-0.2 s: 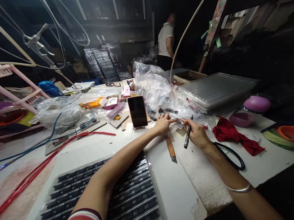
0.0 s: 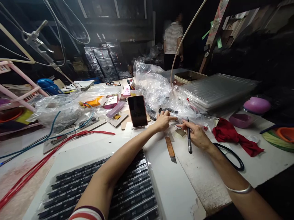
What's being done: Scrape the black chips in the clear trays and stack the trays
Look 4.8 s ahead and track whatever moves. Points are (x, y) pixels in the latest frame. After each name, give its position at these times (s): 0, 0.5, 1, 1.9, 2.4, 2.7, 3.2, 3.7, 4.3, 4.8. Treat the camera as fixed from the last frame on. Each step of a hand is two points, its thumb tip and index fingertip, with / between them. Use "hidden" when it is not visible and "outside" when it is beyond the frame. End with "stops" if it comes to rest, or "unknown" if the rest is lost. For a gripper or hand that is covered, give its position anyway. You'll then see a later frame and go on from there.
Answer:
black pen-shaped tool: (189, 136) (186, 132) (188, 132) (183, 136) (185, 135) (185, 134) (188, 128) (190, 127) (190, 125) (187, 124)
left hand: (167, 121)/(177, 119) (163, 119)/(171, 119) (161, 125)/(169, 123) (165, 120)/(163, 121) (160, 121)/(161, 124) (164, 123)/(170, 122) (166, 121)/(173, 121) (177, 129)/(180, 129) (178, 123)/(180, 122) (162, 124)/(167, 125)
right hand: (184, 129)/(183, 131) (187, 127)/(179, 121) (188, 126)/(181, 120) (184, 134)/(180, 131) (186, 131)/(182, 130) (189, 130)/(180, 127) (191, 124)/(187, 121) (192, 122)/(188, 119) (195, 124)/(189, 119) (189, 123)/(187, 122)

